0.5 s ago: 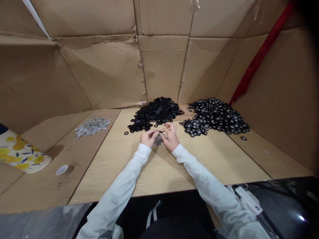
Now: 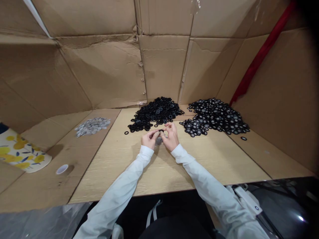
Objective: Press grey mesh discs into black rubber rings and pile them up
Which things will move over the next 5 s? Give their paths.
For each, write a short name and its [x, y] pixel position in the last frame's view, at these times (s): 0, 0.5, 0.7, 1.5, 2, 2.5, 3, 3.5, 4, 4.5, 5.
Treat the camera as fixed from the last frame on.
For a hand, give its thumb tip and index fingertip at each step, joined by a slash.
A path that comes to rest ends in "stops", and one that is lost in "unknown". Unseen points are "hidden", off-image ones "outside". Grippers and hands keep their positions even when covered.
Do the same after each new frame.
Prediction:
black rubber ring: [126, 133] [126, 133] [126, 133] [126, 133] [126, 133] [126, 132] [132, 130] [154, 138] [154, 139] [156, 137] [158, 136]
grey mesh disc: hidden hidden hidden hidden hidden hidden [166, 139] [162, 137] [161, 137] stops
left hand: [159, 132]/[159, 130] [160, 133]/[160, 131] [160, 132]/[159, 130] [159, 131]/[162, 132] [156, 130]/[157, 130] [129, 133]/[128, 132] [135, 129]/[135, 128] [158, 138]/[156, 135] [156, 135]/[156, 136] [157, 134]/[158, 135] [160, 139]/[161, 134]
right hand: [162, 132]/[161, 131] [162, 132]/[161, 131] [162, 132]/[161, 131] [162, 133]/[160, 132] [168, 130]/[163, 129] [195, 126]/[194, 125] [166, 140]/[166, 138] [164, 139]/[162, 136] [162, 138]/[160, 137] [158, 137]/[158, 136] [159, 137]/[160, 134]

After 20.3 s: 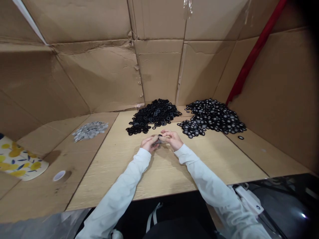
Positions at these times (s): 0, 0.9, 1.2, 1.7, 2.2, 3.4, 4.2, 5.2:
black rubber ring: hidden hidden hidden hidden hidden hidden [136, 128] [152, 134]
left hand: [159, 136]/[158, 137] [155, 134]/[156, 134] [159, 137]/[158, 137] [159, 138]/[160, 137] [157, 135]/[159, 138] [161, 138]/[159, 138] [141, 132]/[142, 132] [153, 133]/[151, 134]
right hand: [160, 138]/[161, 138] [161, 136]/[161, 137] [161, 136]/[161, 138] [162, 136]/[160, 138] [160, 137]/[160, 138] [162, 140]/[159, 138] [187, 128]/[187, 127] [167, 143]/[164, 140]

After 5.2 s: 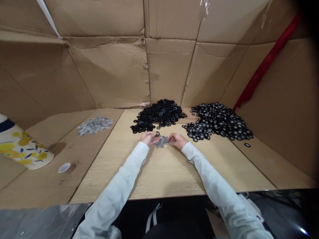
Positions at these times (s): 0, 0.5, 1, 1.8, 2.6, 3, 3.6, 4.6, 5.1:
black rubber ring: [158, 133] [160, 135] [163, 136] [165, 136] [165, 136] [166, 135] [165, 135] [166, 134] [165, 136]
grey mesh disc: [168, 141] [161, 135] [163, 137] [165, 136] [165, 137] [166, 136] [165, 135] [165, 134] hidden
left hand: [158, 133]/[156, 133] [158, 135]/[158, 134] [161, 136]/[161, 136] [163, 135]/[164, 136] [166, 138]/[165, 136] [168, 140]/[167, 139] [167, 138]/[166, 136] [164, 135]/[164, 134] [164, 138]/[164, 136]
right hand: [171, 144]/[168, 141] [161, 136]/[161, 134] [164, 138]/[164, 132] [165, 136]/[165, 136] [166, 138]/[166, 137] [166, 137]/[166, 137] [165, 133]/[166, 135] [165, 134]/[164, 134] [165, 138]/[163, 138]

